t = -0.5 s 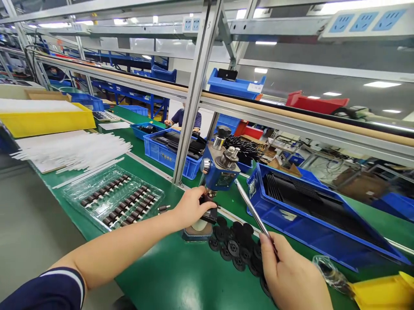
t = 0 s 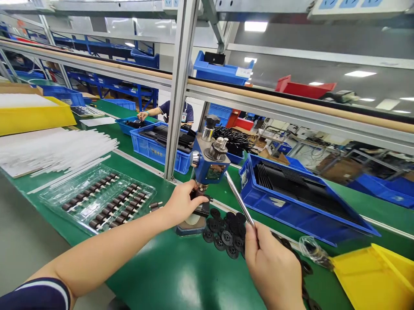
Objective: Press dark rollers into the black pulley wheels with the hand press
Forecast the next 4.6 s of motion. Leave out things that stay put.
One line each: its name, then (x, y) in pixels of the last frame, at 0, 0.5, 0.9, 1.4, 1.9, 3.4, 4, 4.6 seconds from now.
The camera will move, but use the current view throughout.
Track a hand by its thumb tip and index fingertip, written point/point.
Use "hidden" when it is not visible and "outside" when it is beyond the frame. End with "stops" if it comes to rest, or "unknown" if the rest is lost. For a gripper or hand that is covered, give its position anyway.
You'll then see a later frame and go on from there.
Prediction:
metal press lever with red knob: (241, 204) (241, 203) (239, 201) (290, 185) (263, 149) stops
black pulley wheel with dark roller: (196, 194) (196, 193) (195, 194) (197, 253) (194, 274) (190, 293) (187, 282) (190, 302)
left hand: (208, 196)/(201, 194) (208, 197)/(200, 194) (208, 198)/(198, 194) (194, 242)/(197, 248) (192, 262)/(195, 269) (189, 275)/(191, 281) (187, 263)/(181, 291) (192, 277)/(184, 307)
right hand: (250, 227)/(253, 228) (250, 228)/(253, 229) (250, 228)/(254, 232) (361, 230)/(370, 195) (249, 304)/(245, 277) (212, 304)/(208, 303) outside/(204, 279) outside/(196, 293)

